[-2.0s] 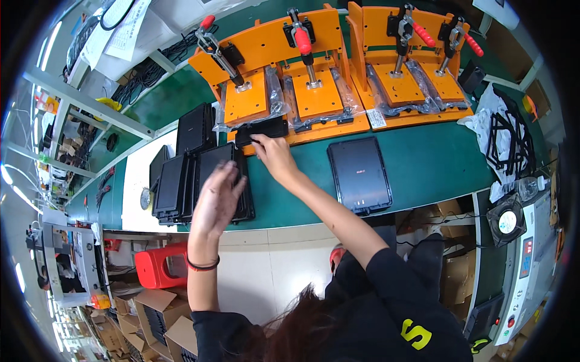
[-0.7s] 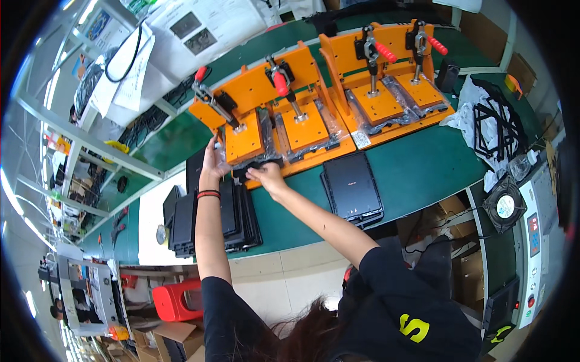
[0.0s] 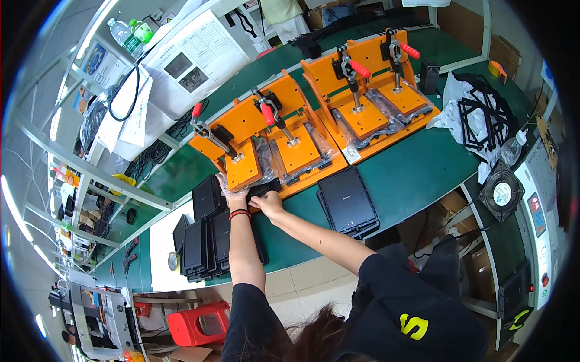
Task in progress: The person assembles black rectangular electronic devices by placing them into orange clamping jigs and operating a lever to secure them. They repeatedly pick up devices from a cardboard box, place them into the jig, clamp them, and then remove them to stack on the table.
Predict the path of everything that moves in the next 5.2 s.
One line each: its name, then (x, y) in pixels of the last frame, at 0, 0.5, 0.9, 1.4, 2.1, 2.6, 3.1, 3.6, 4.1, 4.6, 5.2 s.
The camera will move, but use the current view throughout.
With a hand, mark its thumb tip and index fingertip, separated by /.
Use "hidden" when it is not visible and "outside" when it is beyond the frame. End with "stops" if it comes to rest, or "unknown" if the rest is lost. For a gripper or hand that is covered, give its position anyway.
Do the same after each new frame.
assembled black tablet case: (263, 189) (256, 204) (272, 224) (302, 229) (357, 195) (348, 192) (353, 196) (346, 197) (342, 201) hidden hidden
red-handled toggle clamp lever: (197, 110) (197, 110) (197, 110) (200, 108) (213, 149) (213, 149) (213, 149) (213, 149) (213, 149) hidden hidden
left hand: (214, 175)/(227, 163) (217, 165)/(232, 159) (210, 161)/(224, 163) (161, 113)/(180, 109) (270, 156)/(272, 135) (297, 140)/(317, 140) (325, 172)/(326, 153) (312, 203)/(315, 192) (311, 200)/(317, 190) (457, 200)/(449, 178) (517, 246)/(517, 233)
right hand: (251, 196)/(255, 202) (254, 216)/(255, 221) (275, 250)/(274, 254) (314, 271)/(311, 265) (367, 245)/(367, 235) (369, 235)/(365, 221) (365, 235)/(360, 222) (357, 179)/(355, 169) (343, 182)/(349, 170) (463, 239)/(463, 217) unknown

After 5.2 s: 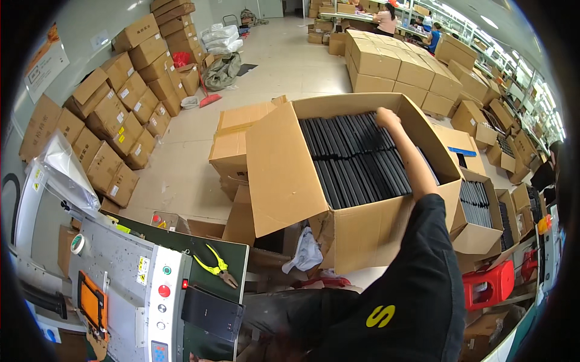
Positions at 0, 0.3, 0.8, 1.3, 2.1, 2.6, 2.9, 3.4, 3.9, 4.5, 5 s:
black rectangular plastic frame: hidden (395, 130) (386, 91) (223, 348) (198, 295) (99, 309) (104, 332) (107, 340) (102, 337) stops
black rectangular plastic frame: (92, 301) (92, 301) (92, 301) (92, 301) (108, 322) outside hidden outside outside outside outside
left hand: (198, 361)/outside outside outside outside/(189, 331) (97, 304)/(79, 329) unknown
right hand: (378, 119)/(379, 118) (391, 122)/(398, 123) (398, 86)/(398, 87) (235, 286)/(231, 284) (250, 291)/(239, 287) (145, 321)/(128, 317) (126, 333)/(115, 327) (120, 328)/(105, 318) (186, 284)/(167, 268) outside (264, 355)/outside

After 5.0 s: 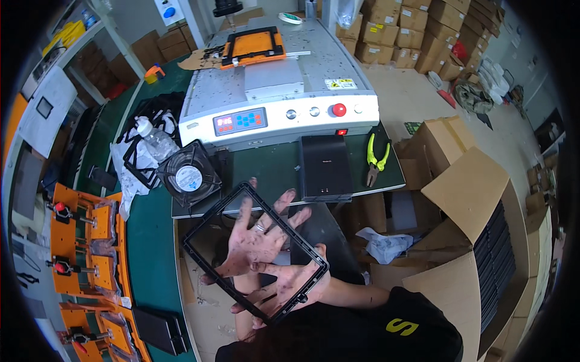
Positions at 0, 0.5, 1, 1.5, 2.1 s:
black rectangular plastic frame: (256, 253) (211, 254) (235, 241) (245, 249) (249, 249)
black back panel with logo: (326, 167) (329, 168) (295, 213) (268, 238) (262, 237)
right hand: (327, 240)/(249, 268) (325, 205)/(328, 180) (321, 242)/(313, 240) (297, 277)/(285, 274) (285, 275)/(271, 268)

